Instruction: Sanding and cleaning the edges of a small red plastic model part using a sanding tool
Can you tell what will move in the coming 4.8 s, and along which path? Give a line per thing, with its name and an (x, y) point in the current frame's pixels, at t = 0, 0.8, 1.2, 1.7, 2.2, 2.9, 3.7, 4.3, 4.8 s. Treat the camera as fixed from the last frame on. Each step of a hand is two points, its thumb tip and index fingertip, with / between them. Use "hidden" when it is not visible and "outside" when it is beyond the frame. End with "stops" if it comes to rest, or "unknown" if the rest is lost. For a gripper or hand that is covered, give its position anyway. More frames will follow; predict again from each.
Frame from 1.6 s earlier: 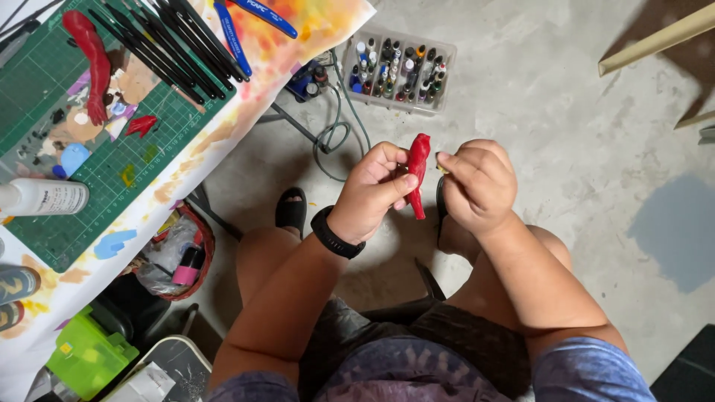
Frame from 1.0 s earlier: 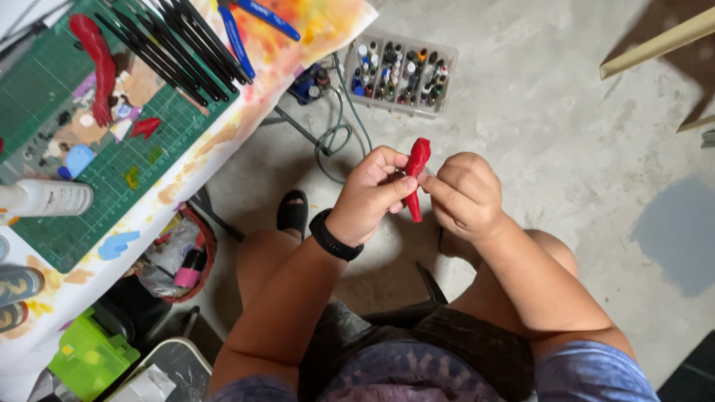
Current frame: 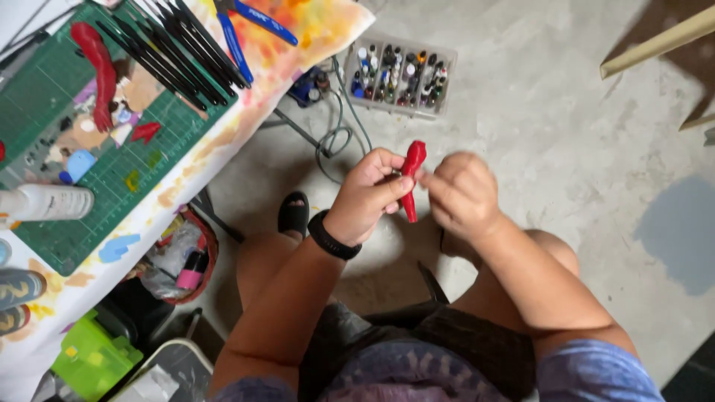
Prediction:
red plastic model limb: (410, 179) (412, 173) (408, 165) (396, 144) (419, 163) (433, 170) (439, 178) stops
small gray and yellow sanding pad: (422, 176) (427, 166) (456, 143) (451, 143) (452, 127) (451, 127) (463, 123) (463, 115) (462, 116)
left hand: (414, 173)/(409, 160) (411, 176)/(408, 162) (407, 170)/(409, 155) (393, 147)/(412, 135) (418, 155)/(434, 158) (431, 191)/(446, 168) (431, 194)/(430, 187) (430, 202)/(442, 170) (432, 195)/(442, 169)
right hand: (430, 177)/(421, 167) (434, 171)/(422, 168) (464, 138)/(458, 133) (453, 136)/(452, 132) (458, 122)/(455, 110) (461, 122)/(458, 110) (474, 116)/(466, 110) (473, 108)/(467, 104) (471, 108)/(464, 106)

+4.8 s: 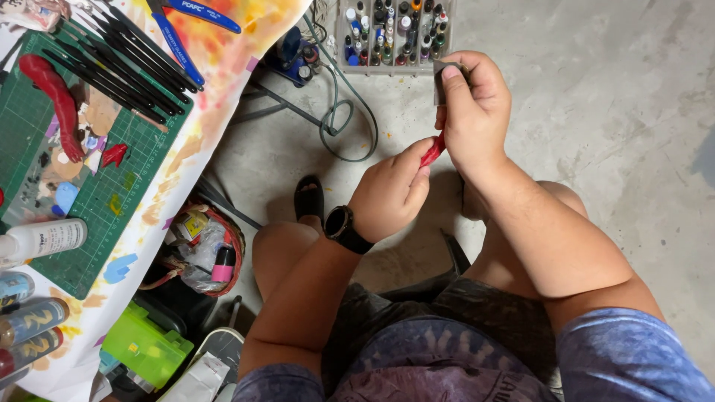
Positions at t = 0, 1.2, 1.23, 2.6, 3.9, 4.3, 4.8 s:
red plastic model limb: (431, 153) (388, 141) (385, 143) (375, 145) (377, 146) (377, 148) (374, 139)
small gray and yellow sanding pad: (442, 80) (415, 160) (412, 163) (382, 174) (381, 179) stops
left hand: (423, 174)/(431, 143) (388, 140)/(388, 99) (386, 137)/(386, 100) (362, 124)/(386, 106) (365, 118)/(384, 105) stops
right hand: (452, 70)/(444, 69) (409, 151)/(412, 143) (405, 155)/(409, 146) (375, 177)/(377, 175) stops

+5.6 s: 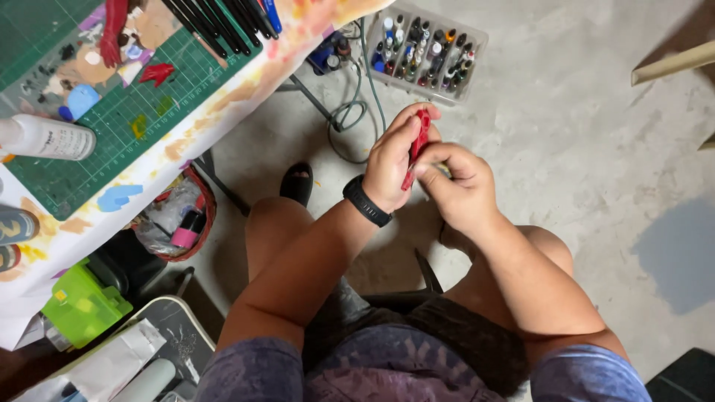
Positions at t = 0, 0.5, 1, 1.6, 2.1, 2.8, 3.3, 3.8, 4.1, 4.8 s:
small gray and yellow sanding pad: (433, 169) (416, 168) (419, 164) (475, 166) (440, 175) (430, 160) (425, 166) (422, 163) (433, 158) (427, 164)
right hand: (414, 163)/(416, 160) (410, 167)/(414, 164) (415, 159)/(418, 159) (465, 167)/(481, 163) (452, 180)/(445, 164) (417, 163)/(423, 159) (416, 160)/(420, 157) (414, 162)/(420, 158) (419, 154)/(423, 152) (419, 155)/(424, 153)

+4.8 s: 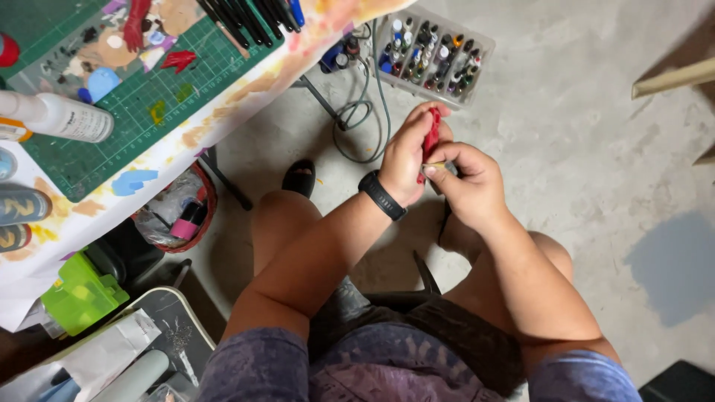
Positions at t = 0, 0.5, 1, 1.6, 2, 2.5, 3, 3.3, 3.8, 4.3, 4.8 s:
small gray and yellow sanding pad: (436, 168) (462, 205) (450, 200) (462, 171) (443, 167) (437, 169) (444, 165) (439, 151) (437, 164) (436, 157) (441, 170)
left hand: (428, 113)/(447, 107) (425, 108)/(451, 101) (426, 108)/(449, 99) (432, 114)/(457, 106) (438, 118)/(462, 111) (435, 114)/(457, 108) (434, 109)/(454, 104) stops
right hand: (428, 158)/(433, 157) (449, 199)/(458, 201) (439, 204)/(445, 206) (450, 176)/(457, 174) (433, 161)/(441, 159) (426, 166)/(433, 163) (433, 152)/(439, 150) (429, 151)/(434, 151) (432, 153)/(436, 152) (425, 159)/(432, 157) (432, 155)/(436, 154)

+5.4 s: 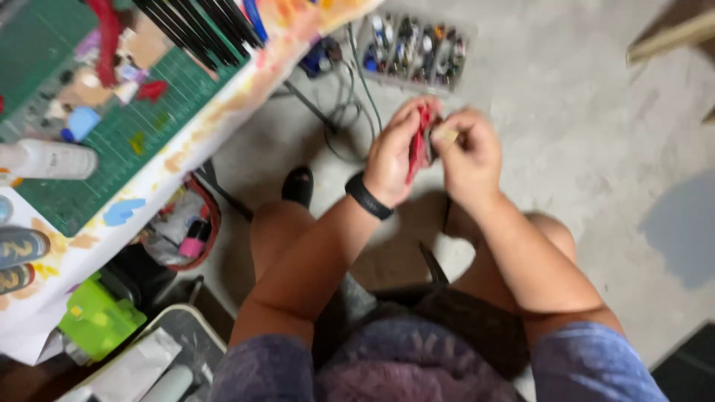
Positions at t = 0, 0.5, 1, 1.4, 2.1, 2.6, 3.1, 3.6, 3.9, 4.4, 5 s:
red plastic model limb: (418, 142) (407, 137) (405, 138) (412, 139) (411, 136) (419, 145) (413, 134) (413, 124) (412, 143) (415, 129) (407, 139)
small gray and yellow sanding pad: (444, 138) (427, 204) (419, 202) (444, 170) (423, 160) (431, 156) (424, 147) (422, 148) (424, 152) (423, 148) (427, 205)
right hand: (433, 129)/(438, 129) (420, 206)/(426, 201) (414, 206)/(418, 199) (433, 167)/(441, 166) (414, 152)/(424, 150) (415, 149)/(425, 146) (414, 149)/(419, 149) (412, 144)/(419, 144) (409, 149)/(417, 147) (411, 144)/(420, 143) (417, 206)/(428, 202)

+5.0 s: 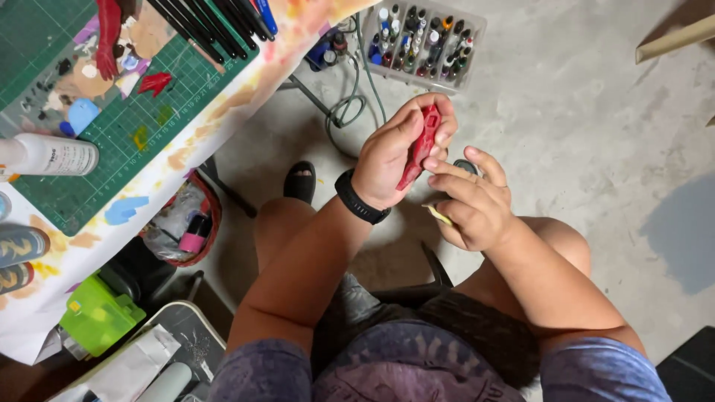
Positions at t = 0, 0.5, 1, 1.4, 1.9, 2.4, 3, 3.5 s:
red plastic model limb: (420, 146) (421, 147) (421, 142) (425, 134) (442, 149) (524, 232) (578, 244) (573, 239)
small gray and yellow sanding pad: (439, 214) (421, 231) (425, 225) (432, 218) (479, 159) (599, 250) (611, 262) hidden
left hand: (420, 112)/(451, 103) (420, 119)/(451, 111) (422, 125)/(450, 115) (424, 127)/(450, 115) (440, 139)/(449, 120) (509, 248)/(481, 231) (604, 283)/(602, 246) (566, 264)/(589, 232)
right hand: (429, 215)/(440, 212) (416, 231)/(423, 227) (418, 228)/(425, 224) (422, 220)/(429, 214) (487, 146)/(484, 141) (560, 247)/(566, 227) (586, 240)/(590, 228) (573, 240)/(572, 224)

